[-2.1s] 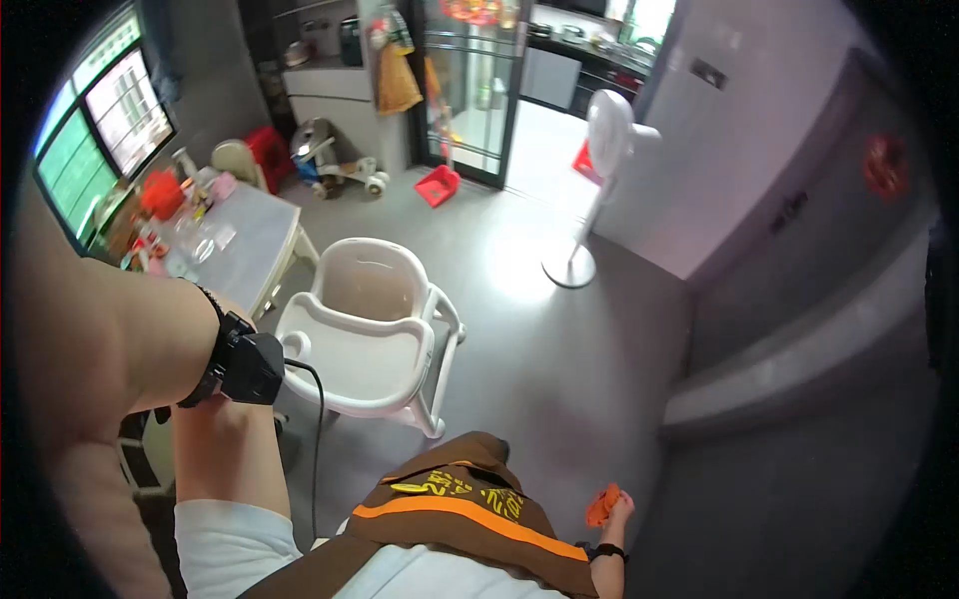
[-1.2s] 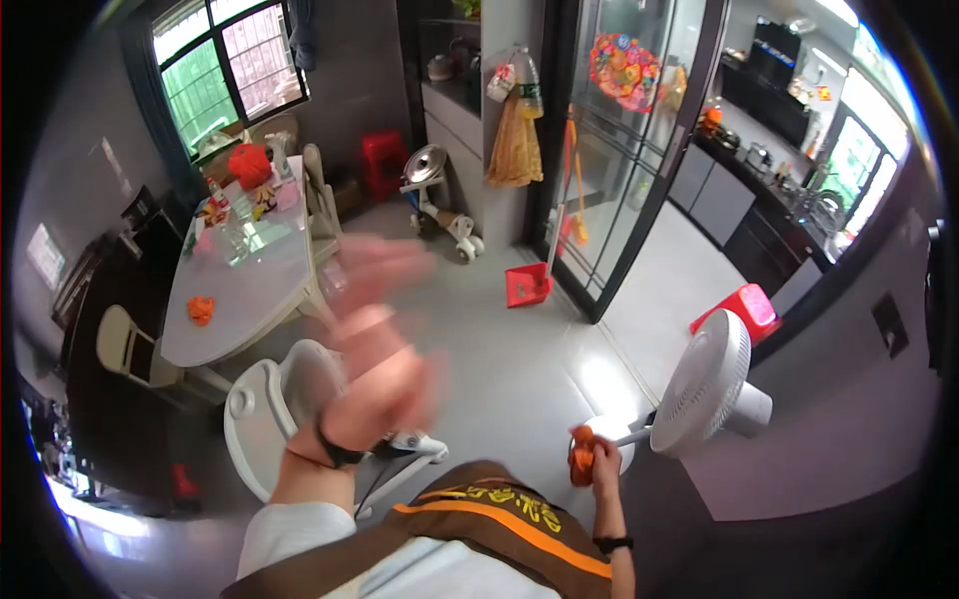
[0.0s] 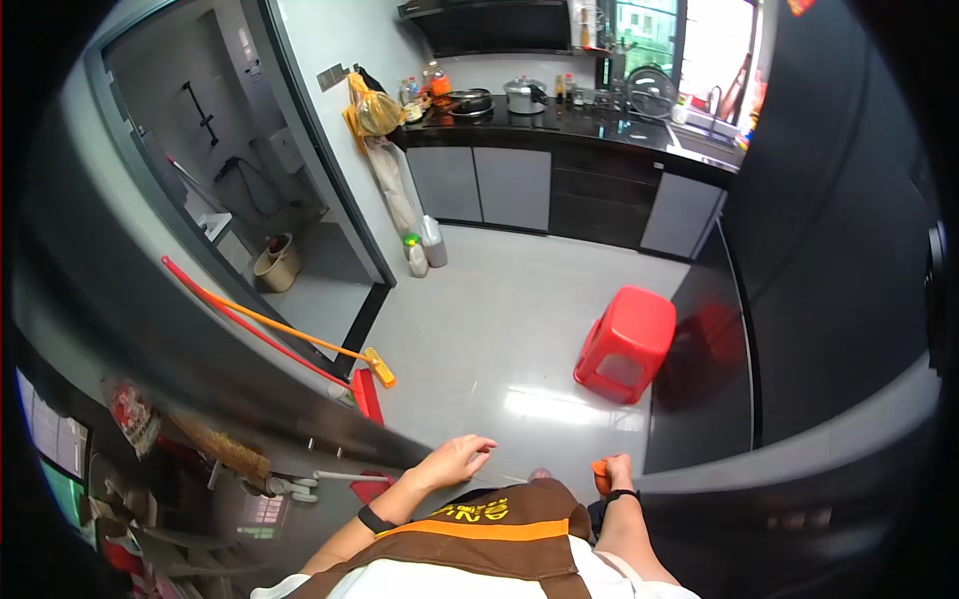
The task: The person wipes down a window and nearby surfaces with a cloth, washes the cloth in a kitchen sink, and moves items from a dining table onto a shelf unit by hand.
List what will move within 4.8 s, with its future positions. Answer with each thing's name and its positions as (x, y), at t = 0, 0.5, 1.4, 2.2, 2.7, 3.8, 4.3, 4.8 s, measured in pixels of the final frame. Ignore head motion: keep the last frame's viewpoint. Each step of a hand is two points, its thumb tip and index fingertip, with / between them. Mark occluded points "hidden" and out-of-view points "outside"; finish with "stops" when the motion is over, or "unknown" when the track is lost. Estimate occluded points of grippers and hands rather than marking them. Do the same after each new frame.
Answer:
orange cloth: (601, 475) (574, 307) (680, 148) (696, 143) (691, 158) (692, 151) (710, 141) (712, 128)
left hand: (485, 454)/(493, 443) (429, 314)/(427, 313) (592, 132)/(592, 133) (688, 133)/(688, 136) (687, 161)/(682, 156) (688, 151)/(691, 161) (708, 139)/(712, 142) (715, 130)/(715, 133)
right hand: (608, 454)/(607, 455) (577, 293)/(574, 294) (690, 144)/(688, 146) (707, 145)/(707, 149) (698, 164)/(695, 155) (698, 149)/(696, 151) (716, 139)/(718, 142) (708, 122)/(705, 123)

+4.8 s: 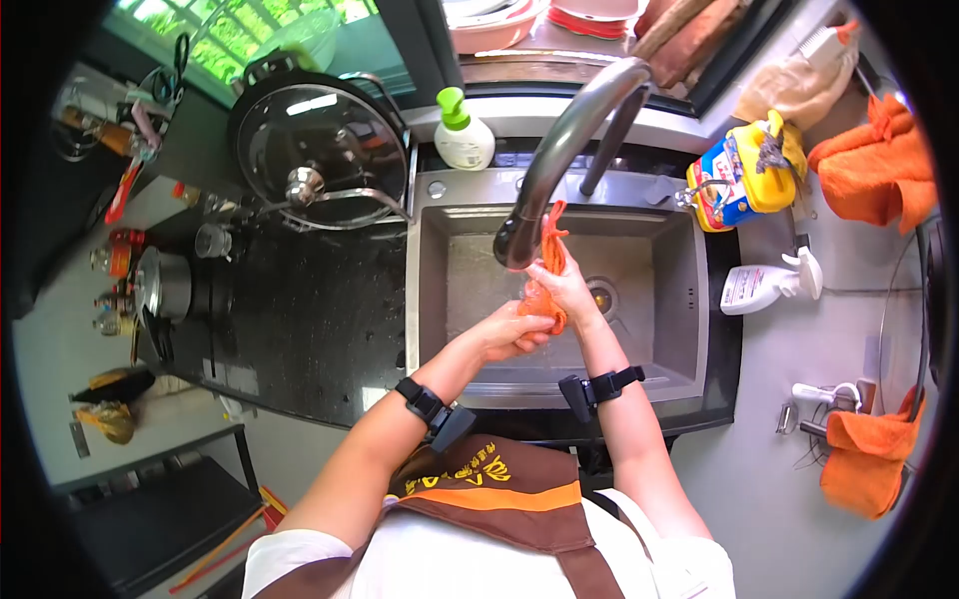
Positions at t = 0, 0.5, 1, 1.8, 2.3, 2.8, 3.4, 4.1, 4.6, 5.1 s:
orange cloth: (547, 292) (520, 284) (483, 310) (473, 337) (401, 391) (217, 466) (264, 565) outside outside outside
left hand: (551, 314)/(555, 311) (540, 317)/(529, 311) (480, 355)/(482, 325) (460, 355)/(449, 337) (331, 442)/(326, 405) (184, 521)/(184, 506) (225, 580)/(226, 574) outside outside outside
right hand: (534, 258)/(532, 236) (521, 254)/(511, 285) (510, 345)/(513, 288) (641, 223)/(664, 191) (374, 386)/(369, 385) (197, 477)/(196, 466) (232, 567)/(232, 573) outside outside outside

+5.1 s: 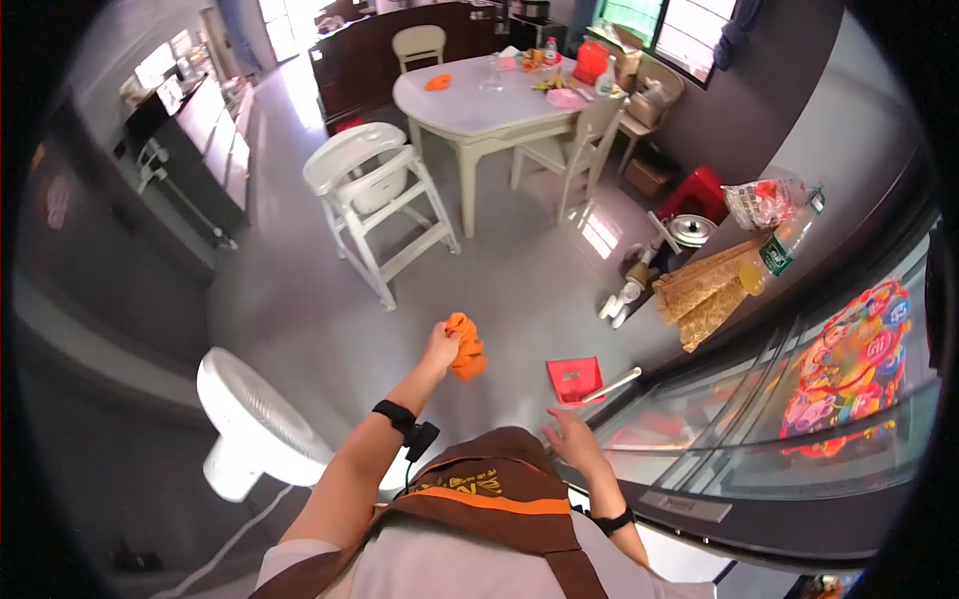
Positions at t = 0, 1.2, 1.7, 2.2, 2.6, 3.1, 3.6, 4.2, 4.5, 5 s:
orange cloth: (465, 346) (457, 116) stops
wooden flower-shaped ornament: (556, 82) (556, 82) (556, 82) (557, 74) (610, 54) (745, 105) (837, 124) (846, 136) (850, 140) hidden
left hand: (458, 330)/(456, 325) (464, 91)/(456, 88) (520, 85)/(520, 85) (532, 82)/(531, 84) (558, 71)/(561, 71) (620, 80)/(622, 81) (669, 106)/(671, 107) (671, 100)/(673, 102) (675, 100)/(676, 102) (679, 106)/(678, 108)
right hand: (544, 427)/(550, 407) (559, 131)/(564, 131) (566, 67)/(570, 67) (558, 70)/(560, 69) (612, 52)/(617, 52) (744, 91)/(750, 93) (834, 108)/(843, 112) (833, 133)/(840, 138) (841, 136)/(844, 139) (822, 118)/(826, 122)

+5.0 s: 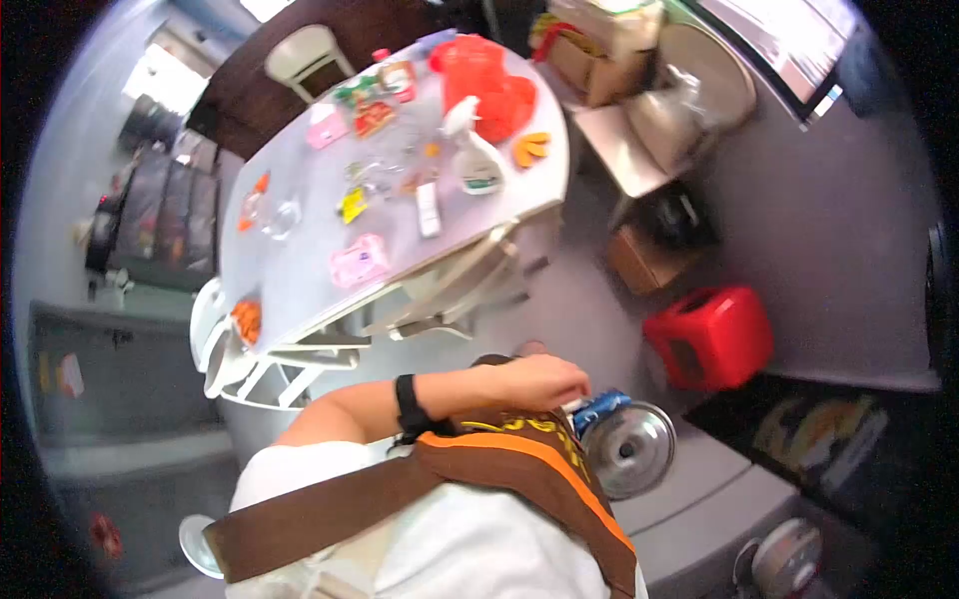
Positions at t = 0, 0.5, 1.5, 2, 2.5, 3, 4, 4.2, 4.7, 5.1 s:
pink wet wipes pack: (358, 262) (358, 262) (315, 250) stops
yellow packet: (352, 205) (352, 205) (352, 205) (356, 200) (356, 217) (340, 168) (332, 166) (358, 160) (693, 308) (806, 464)
small clear and green packet: (357, 172) (357, 172) (357, 172) (357, 172) (357, 172) (345, 167) (316, 156) (337, 145) (807, 430) hidden
small brown wooden pieces: hidden (405, 187) (405, 187) (405, 187) (403, 190) (376, 211) (373, 157) (397, 205) outside hidden
left hand: (576, 392)/(579, 387) (449, 286)/(457, 279) (314, 250)/(302, 243) (358, 206)/(351, 190) (344, 211)/(351, 206) (324, 162)/(333, 163) (319, 157)/(323, 152) (336, 150)/(348, 137) (702, 290)/(727, 282) (820, 463)/(829, 458)

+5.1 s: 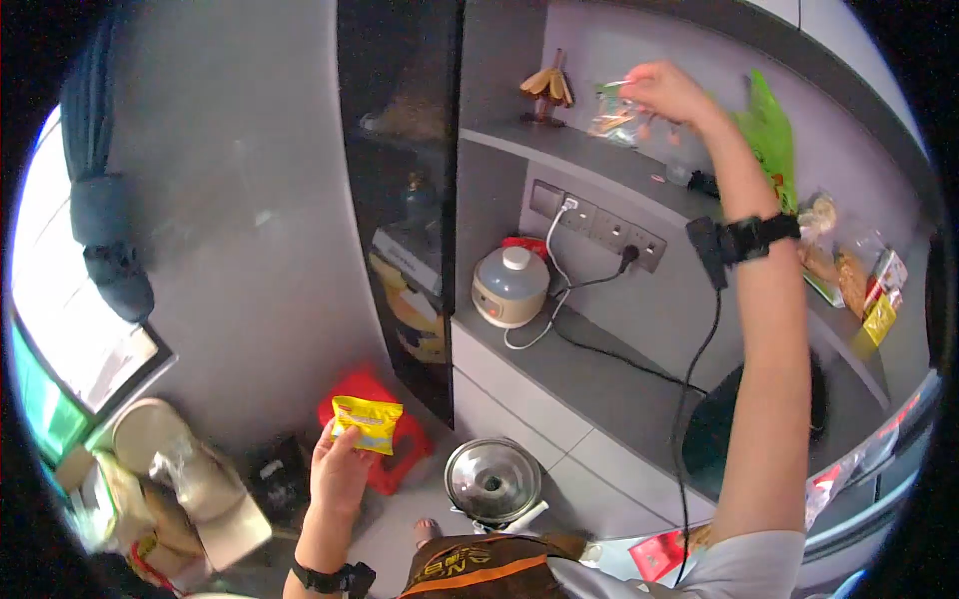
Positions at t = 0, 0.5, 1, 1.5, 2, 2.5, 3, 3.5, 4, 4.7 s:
yellow packet: (366, 424) (501, 106) (520, 108) (505, 109) stops
small clear and green packet: (614, 114) (638, 119) (609, 125) (594, 120) (590, 116) hidden hidden hidden hidden hidden
small brown wooden pieces: (659, 130) (661, 151) (642, 145) (618, 131) (627, 121) hidden hidden hidden hidden hidden
orange petal-shaped pieces: outside outside outside outside outside outside outside outside outside (539, 131)
left hand: (350, 424)/(350, 405) (496, 108)/(480, 90) (514, 95)/(516, 84) (506, 96)/(508, 79) (507, 98)/(508, 79) (463, 189)/(446, 168) outside outside outside outside
right hand: (621, 90)/(625, 96) (648, 104)/(651, 108) (616, 104)/(622, 110) (595, 99)/(607, 104) (587, 99)/(606, 103) (413, 153)/(448, 142) (360, 583)/(352, 581) outside outside (506, 127)/(524, 122)

